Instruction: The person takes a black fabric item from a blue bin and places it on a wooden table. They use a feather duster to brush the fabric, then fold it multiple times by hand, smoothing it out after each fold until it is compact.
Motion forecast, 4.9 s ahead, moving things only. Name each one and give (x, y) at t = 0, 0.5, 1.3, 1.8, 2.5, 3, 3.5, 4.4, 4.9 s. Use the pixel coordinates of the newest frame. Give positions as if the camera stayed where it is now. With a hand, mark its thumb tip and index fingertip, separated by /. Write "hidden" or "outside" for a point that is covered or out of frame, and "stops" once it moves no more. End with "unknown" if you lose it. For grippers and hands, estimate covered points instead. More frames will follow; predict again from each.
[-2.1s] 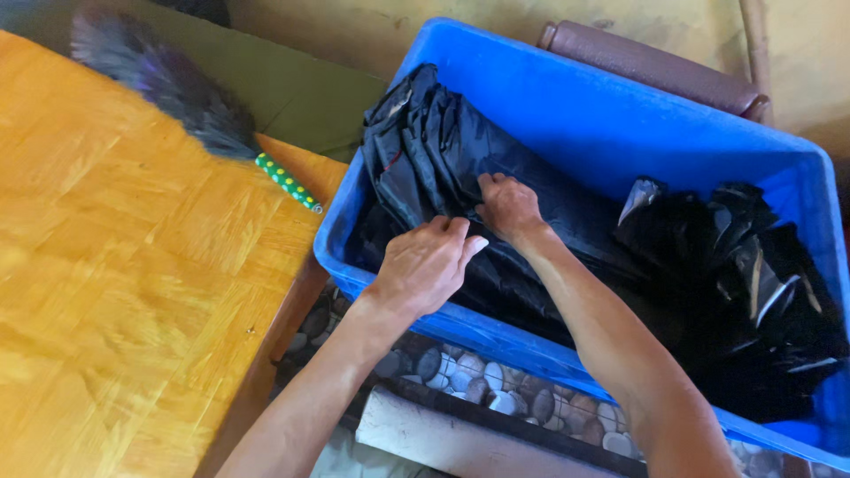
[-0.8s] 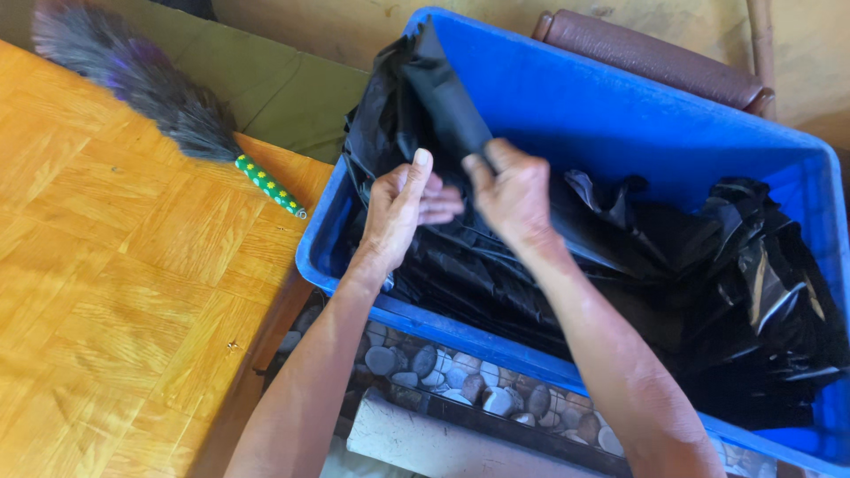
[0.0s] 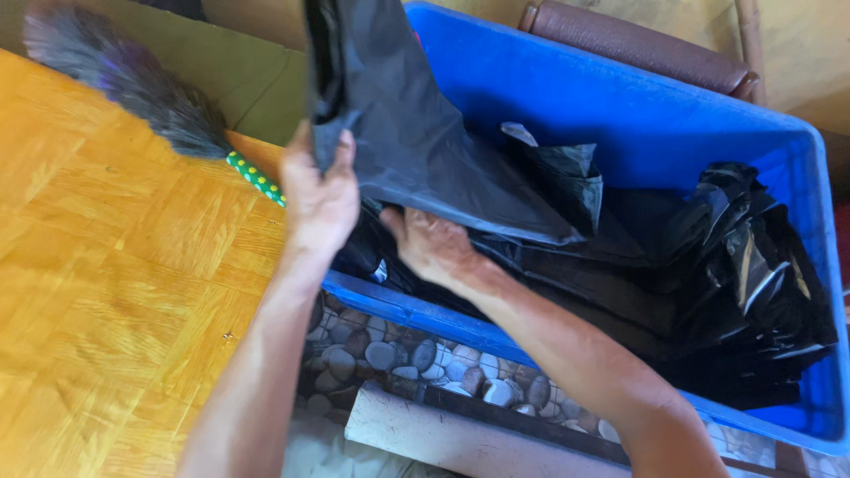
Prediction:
black fabric garment: (418, 146) (257, 216) outside outside outside stops
feather duster with green handle: (157, 100) (157, 100) (157, 100) (165, 109) outside outside outside (98, 185) outside
left hand: (345, 140)/(351, 129) (60, 324)/(5, 324) outside unknown
right hand: (381, 217)/(397, 192) (347, 205)/(361, 174) (78, 279)/(80, 233) (254, 177)/(265, 156) outside (120, 472)/(57, 437) outside (224, 269)/(201, 218) (154, 429)/(77, 413)

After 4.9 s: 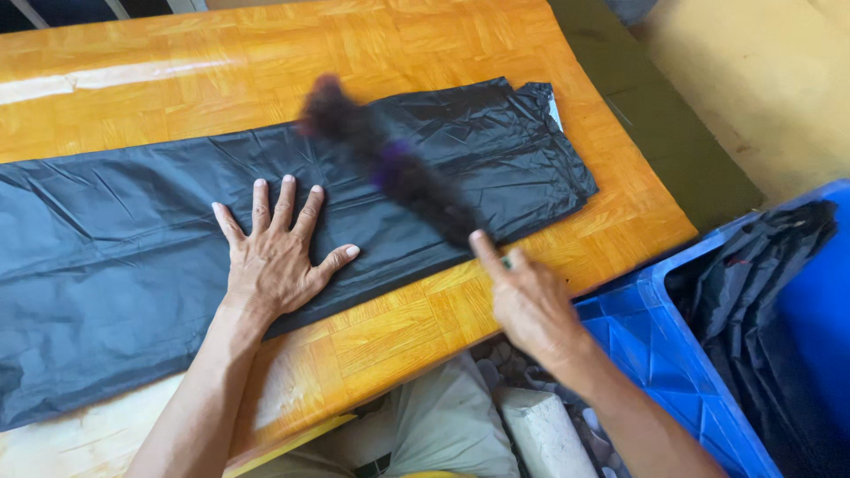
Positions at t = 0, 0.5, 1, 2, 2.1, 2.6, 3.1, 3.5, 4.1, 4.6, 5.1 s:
black fabric garment: (272, 232) (272, 232) (272, 232) (266, 225) (259, 225) (245, 234) (275, 233) (263, 235) stops
feather duster with green handle: (412, 183) (477, 195) (597, 120) (591, 136) (591, 136) (591, 136) (591, 136) (597, 131) (342, 225) (611, 131) (346, 224)
left hand: (358, 256)/(322, 199) (357, 256)/(321, 199) (354, 249)/(319, 194) (352, 276)/(295, 215) (354, 279)/(291, 220) (353, 284)/(309, 250) (358, 328)/(317, 324) (369, 305)/(355, 252) (362, 295)/(332, 245) stops
right hand: (507, 292)/(482, 244) (549, 329)/(529, 269) (601, 215)/(614, 190) (319, 156)/(321, 139) (319, 160)/(328, 147) (344, 251)/(347, 256) (369, 290)/(347, 266) (595, 210)/(616, 189) (473, 331)/(435, 279) (623, 250)/(625, 206) (469, 310)/(445, 265)

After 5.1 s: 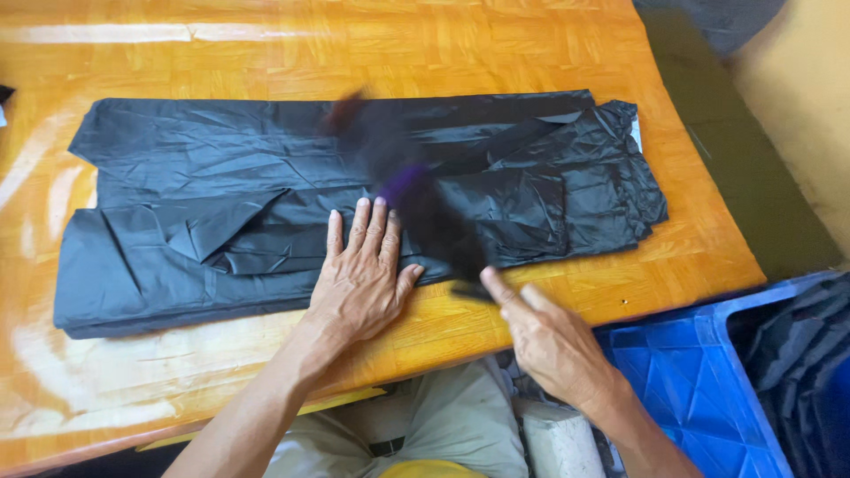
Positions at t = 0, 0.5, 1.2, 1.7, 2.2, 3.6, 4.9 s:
black fabric garment: (359, 202) (359, 202) (359, 202) (359, 202) (361, 204) (357, 251) (369, 211)
feather duster with green handle: (418, 206) (329, 142) (231, 283) (446, 184) (638, 143) (665, 291) (436, 136)
left hand: (421, 275)/(396, 222) (420, 278)/(392, 237) (414, 279)/(392, 223) (420, 279)/(392, 224) (378, 228)/(370, 173) (397, 360)/(402, 376) (369, 260)/(378, 247)
right hand: (523, 310)/(507, 263) (420, 248)/(386, 213) (399, 285)/(357, 273) (525, 296)/(508, 257) (622, 294)/(643, 257) (741, 460)/(730, 399) (519, 231)/(500, 192)

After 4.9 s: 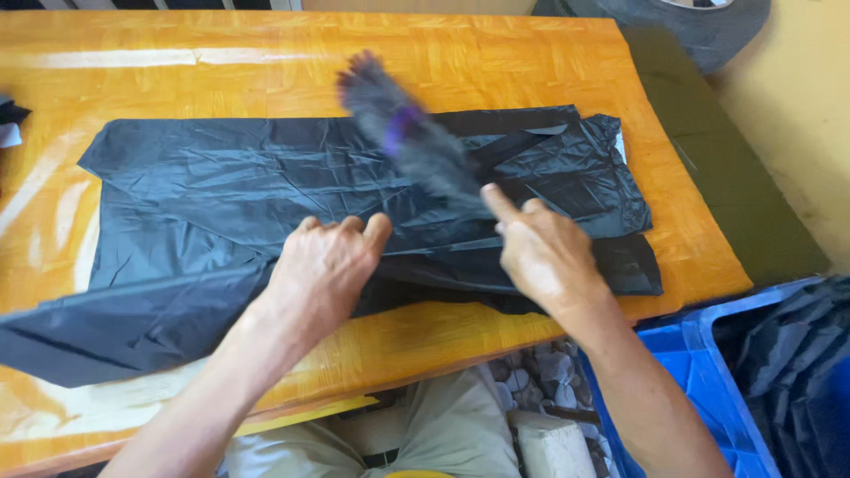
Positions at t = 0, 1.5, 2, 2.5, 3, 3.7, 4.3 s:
black fabric garment: (359, 219) (347, 211) (347, 212) (347, 212) (341, 213) (351, 208) (351, 208)
feather duster with green handle: (425, 149) (677, 165) (690, 163) (682, 66) (660, 72) (638, 177) (617, 148)
left hand: (360, 266)/(368, 254) (495, 167)/(483, 151) (534, 236)/(528, 197) (528, 246)/(534, 206) (528, 245)/(534, 201) (525, 248)/(525, 213) (526, 248)/(527, 213)
right hand: (505, 238)/(487, 201) (649, 259)/(679, 231) (661, 254)/(689, 230) (595, 145)/(680, 123) (626, 168)/(673, 143) (667, 279)/(667, 248) (627, 270)/(626, 227)

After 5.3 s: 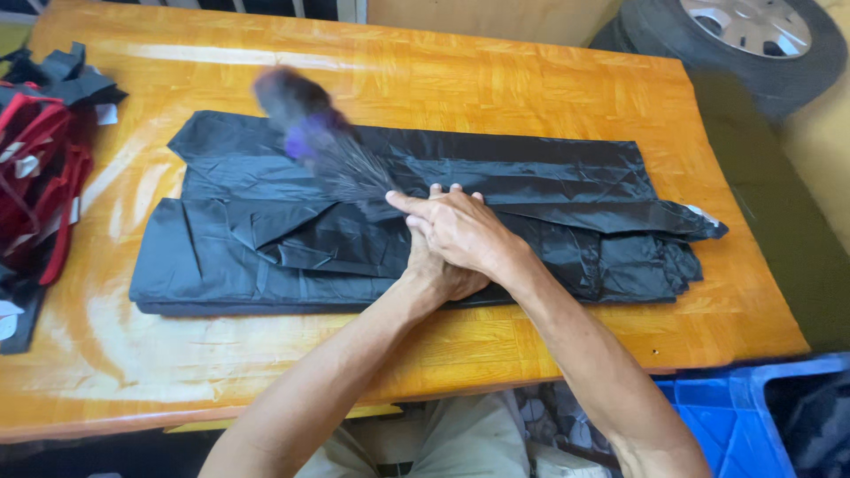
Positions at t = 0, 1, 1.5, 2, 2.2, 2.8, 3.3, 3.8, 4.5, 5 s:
black fabric garment: (412, 215) (412, 215) (423, 219) (445, 217) (431, 218) (405, 218) (426, 217) (423, 216) (414, 214) (409, 213)
feather duster with green handle: (335, 157) (753, 217) (758, 219) (756, 224) stops
left hand: (500, 266)/(466, 216) (538, 250)/(524, 227) (574, 187)/(554, 173) (518, 297)/(518, 275) (500, 286)/(510, 271) (483, 159)/(506, 129) (502, 297)/(495, 281) (469, 296)/(477, 291) (460, 163)/(468, 158) (466, 222)/(459, 180)
right hand: (405, 222)/(421, 194) (726, 297)/(756, 273) (727, 288)/(753, 276) (720, 284)/(751, 276) stops

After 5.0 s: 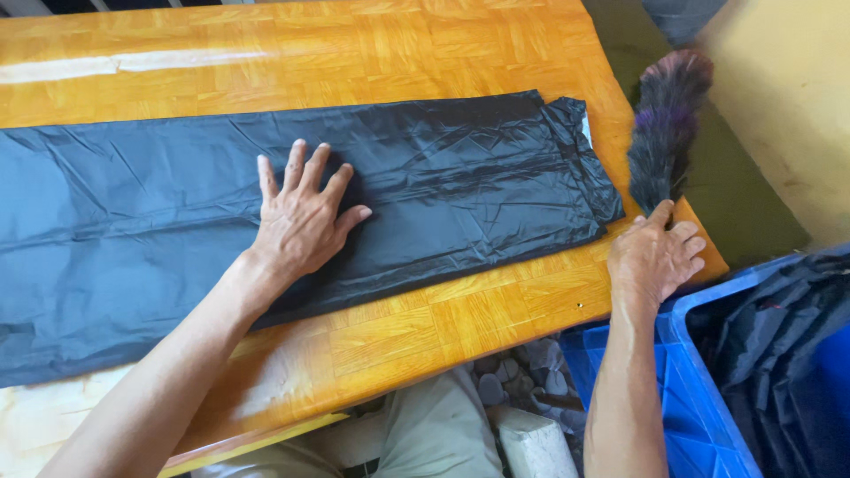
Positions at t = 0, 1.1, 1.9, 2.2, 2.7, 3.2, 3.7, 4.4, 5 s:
black fabric garment: (299, 219) (309, 213) (251, 80) (285, 202) (275, 222) stops
feather duster with green handle: (660, 155) (646, 161) (646, 161) (646, 161) (654, 162) (374, 115) (573, 156) (21, 304) (495, 179)
left hand: (366, 216)/(349, 173) (204, 179)/(211, 149) (99, 117)/(101, 134) (210, 311)/(211, 312) (229, 348)/(221, 304) (287, 297)/(263, 251) (288, 297)/(261, 251) (307, 319)/(236, 248) (303, 304)/(298, 283)
right hand: (645, 229)/(668, 217) (432, 159)/(420, 108) (491, 99)/(472, 91) (486, 238)/(465, 230) (603, 221)/(638, 219) (462, 277)/(456, 226) (589, 260)/(600, 226) (245, 316)/(202, 295) (528, 307)/(537, 269)

